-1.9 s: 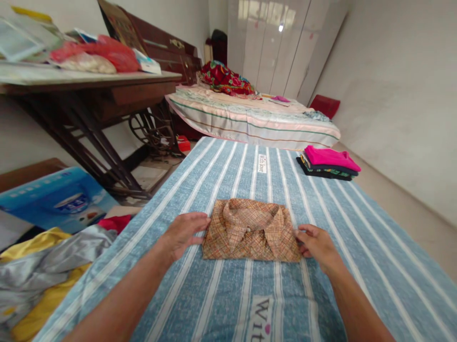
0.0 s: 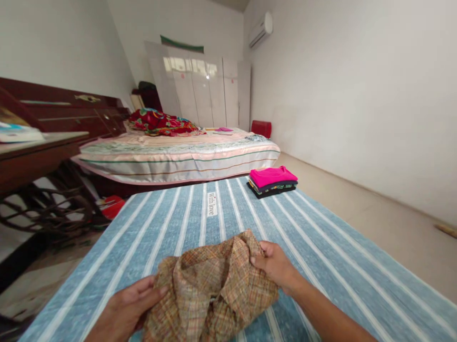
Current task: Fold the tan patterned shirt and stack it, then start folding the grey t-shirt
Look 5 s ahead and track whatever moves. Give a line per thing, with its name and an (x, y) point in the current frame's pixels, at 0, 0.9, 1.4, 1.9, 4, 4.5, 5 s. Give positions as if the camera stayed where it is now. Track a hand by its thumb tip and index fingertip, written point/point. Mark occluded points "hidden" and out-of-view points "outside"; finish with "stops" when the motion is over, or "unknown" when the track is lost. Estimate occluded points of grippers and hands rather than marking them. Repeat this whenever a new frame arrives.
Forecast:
tan patterned shirt: (211, 293) (271, 163) (271, 170) (273, 174) stops
left hand: (179, 283)/(176, 275) (257, 161)/(253, 162) unknown
right hand: (249, 261)/(252, 260) (288, 159)/(287, 159) (289, 165)/(289, 165) (295, 167)/(296, 165) outside outside outside

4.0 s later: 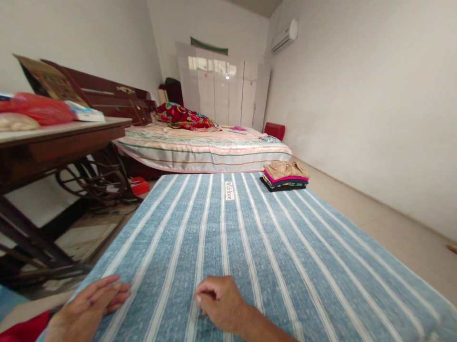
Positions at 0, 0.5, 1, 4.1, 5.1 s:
right hand: (201, 300)/(193, 305) (201, 302)/(195, 305) (202, 302)/(195, 307) (225, 260)/(223, 248) (224, 269)/(215, 273)

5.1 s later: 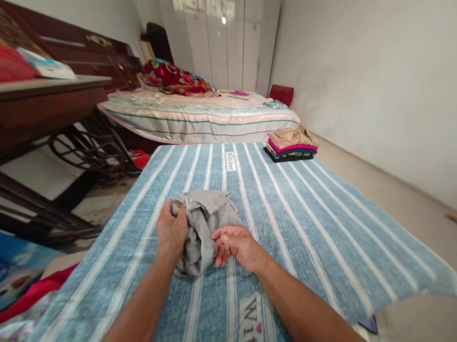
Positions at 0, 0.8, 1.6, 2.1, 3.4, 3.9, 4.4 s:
grey t-shirt: (203, 228) (211, 230) (200, 241) (202, 242) (192, 246) (204, 239) (220, 236)
left hand: (184, 204)/(182, 201) (198, 216)/(199, 210) (173, 202)/(177, 205) (191, 213)/(187, 210) (150, 203)/(160, 202) (113, 208)/(128, 202) (81, 219)/(95, 205)
right hand: (221, 237)/(213, 239) (218, 249)/(207, 252) (232, 236)/(220, 238) (238, 218)/(238, 210) (217, 243)/(216, 247) (273, 209)/(271, 207) (298, 218)/(297, 216)

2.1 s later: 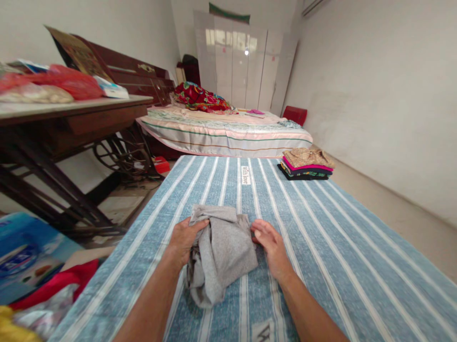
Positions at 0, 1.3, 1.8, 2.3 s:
grey t-shirt: (220, 251) (210, 254) (224, 247) (239, 247)
left hand: (212, 221)/(208, 217) (178, 207)/(186, 207) (148, 207)/(162, 204) (122, 215)/(134, 204)
right hand: (257, 231)/(255, 223) (234, 254)/(232, 258) (292, 226)/(289, 224) (317, 238)/(316, 237)

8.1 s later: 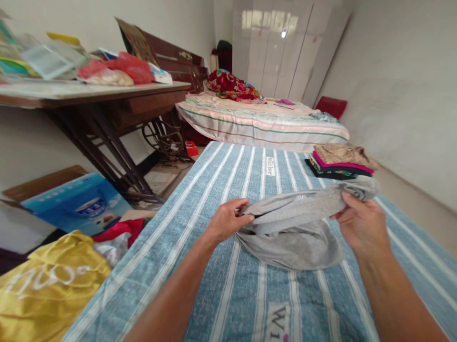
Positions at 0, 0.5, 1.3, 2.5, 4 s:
grey t-shirt: (296, 224) (303, 227) (313, 243) (284, 228) (256, 241)
left hand: (254, 219)/(253, 204) (251, 224)/(254, 222) (243, 259)/(246, 244) (233, 145)/(229, 153) (210, 301)/(226, 256)
right hand: (341, 194)/(345, 194) (383, 205)/(388, 206) (420, 251)/(415, 246) (411, 250)/(395, 248) outside

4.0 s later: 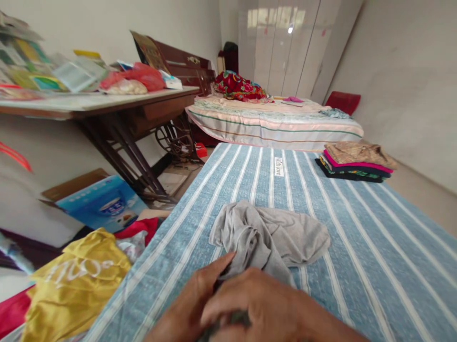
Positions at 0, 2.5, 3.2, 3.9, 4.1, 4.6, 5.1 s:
grey t-shirt: (266, 242) (265, 190) (267, 183) (271, 179) (275, 171) (269, 207) (269, 208)
left hand: (222, 299)/(236, 256) (235, 150)/(233, 146) (224, 201)/(218, 202) (224, 179)/(220, 182) (212, 167)/(208, 170) (202, 223)/(196, 229) unknown
right hand: outside (307, 156)/(308, 151) (311, 223)/(310, 207) (338, 211)/(325, 199) (358, 211)/(341, 197) (362, 259)/(345, 247) (370, 257)/(368, 241)

